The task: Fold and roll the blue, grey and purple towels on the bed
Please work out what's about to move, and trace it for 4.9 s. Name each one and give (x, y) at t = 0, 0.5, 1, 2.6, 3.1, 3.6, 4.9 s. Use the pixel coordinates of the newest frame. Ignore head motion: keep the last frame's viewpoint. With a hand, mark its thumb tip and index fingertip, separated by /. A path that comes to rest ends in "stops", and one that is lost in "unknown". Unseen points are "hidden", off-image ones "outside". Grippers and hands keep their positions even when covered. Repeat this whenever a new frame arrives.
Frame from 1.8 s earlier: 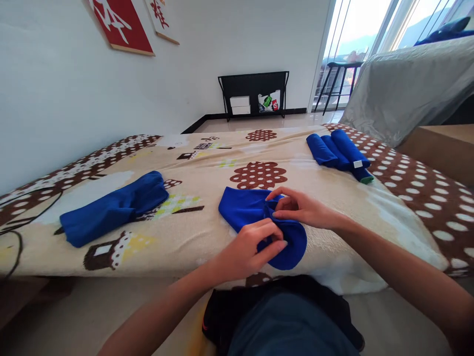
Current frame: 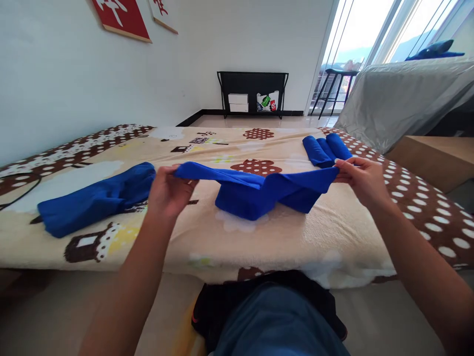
blue towel: (258, 192) (249, 197) (261, 180) (266, 218) (267, 221) (266, 222) (258, 211)
left hand: (179, 167)/(175, 169) (104, 164)/(105, 169) (154, 156)/(152, 156) (191, 177)/(183, 178) (197, 190)/(186, 192) unknown
right hand: (334, 164)/(338, 168) (404, 153)/(415, 148) (380, 146)/(391, 142) unknown

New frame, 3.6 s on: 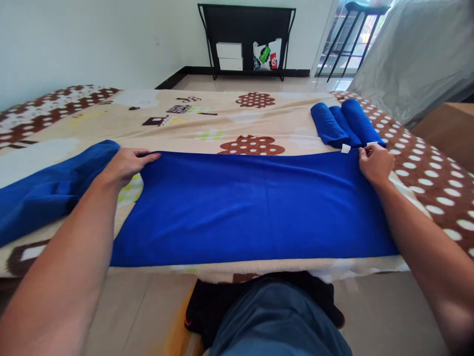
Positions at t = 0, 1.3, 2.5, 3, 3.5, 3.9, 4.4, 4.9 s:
blue towel: (263, 208) (254, 199) (252, 200) (252, 195) (252, 203) (252, 203) (252, 201) (248, 201)
right hand: (360, 151)/(362, 152) (261, 168)/(257, 156) (392, 228)/(398, 234) (398, 229)/(399, 236) (406, 225)/(410, 216) (269, 215)/(261, 194) (348, 218)/(346, 199) (263, 188)/(258, 174)

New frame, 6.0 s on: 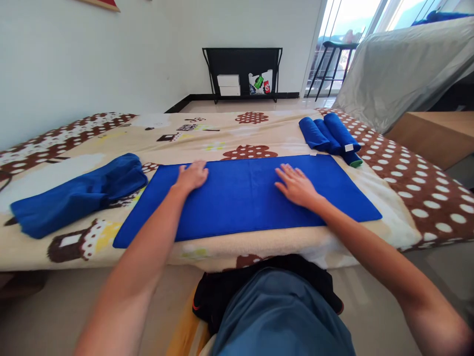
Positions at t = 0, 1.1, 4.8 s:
left hand: (200, 169)/(197, 163) (250, 159)/(250, 160) unknown
right hand: (285, 178)/(287, 165) (260, 237)/(253, 228) unknown

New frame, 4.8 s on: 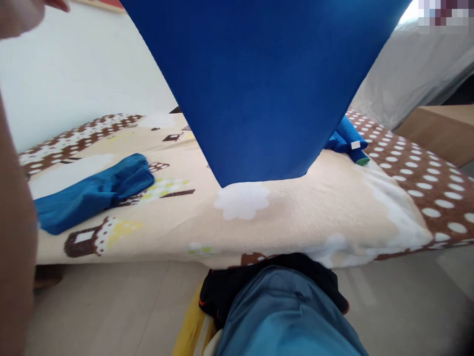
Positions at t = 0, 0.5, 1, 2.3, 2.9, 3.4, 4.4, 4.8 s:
blue towel: hidden hidden (249, 55) (264, 188) stops

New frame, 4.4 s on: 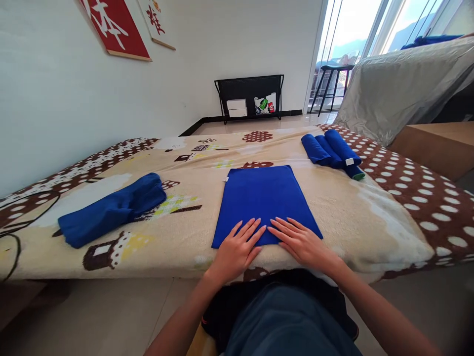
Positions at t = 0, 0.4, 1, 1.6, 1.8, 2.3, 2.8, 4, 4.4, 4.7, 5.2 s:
left hand: (260, 248)/(267, 228) (215, 254)/(223, 238) (207, 253)/(217, 247) (207, 254)/(216, 250) (208, 246)/(214, 243) (214, 237)/(217, 235) (229, 234)/(224, 239) (235, 252)/(244, 236) (215, 248)/(222, 237) (213, 244)/(219, 238) (211, 250)/(216, 248)
right hand: (281, 243)/(268, 227) (321, 247)/(309, 232) (331, 241)/(320, 237) (329, 240)/(323, 238) (328, 233)/(321, 230) (319, 227)/(315, 223) (307, 230)/(311, 230) (299, 246)/(288, 230) (322, 239)/(311, 227) (324, 235)/(315, 227) (333, 238)/(324, 236)

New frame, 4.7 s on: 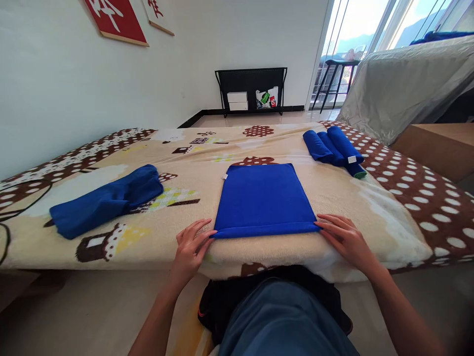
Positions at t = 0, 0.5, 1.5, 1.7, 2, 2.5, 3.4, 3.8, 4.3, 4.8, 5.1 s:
left hand: (210, 238)/(217, 233) (208, 244)/(214, 242) (235, 236)/(237, 220) (237, 238)/(245, 222) (258, 236)/(261, 221) (265, 229)/(269, 215) (217, 239)/(227, 228) (216, 232)/(222, 226) (210, 239)/(216, 232) (215, 235)/(220, 226) (251, 231)/(262, 218)
right hand: (324, 232)/(315, 224) (333, 236)/(324, 233) (299, 232)/(297, 214) (297, 233)/(290, 217) (280, 235)/(276, 220) (270, 228)/(266, 216) (320, 231)/(310, 220) (319, 225)/(312, 218) (325, 230)/(317, 225) (321, 224)/(314, 220) (292, 228)/(279, 218)

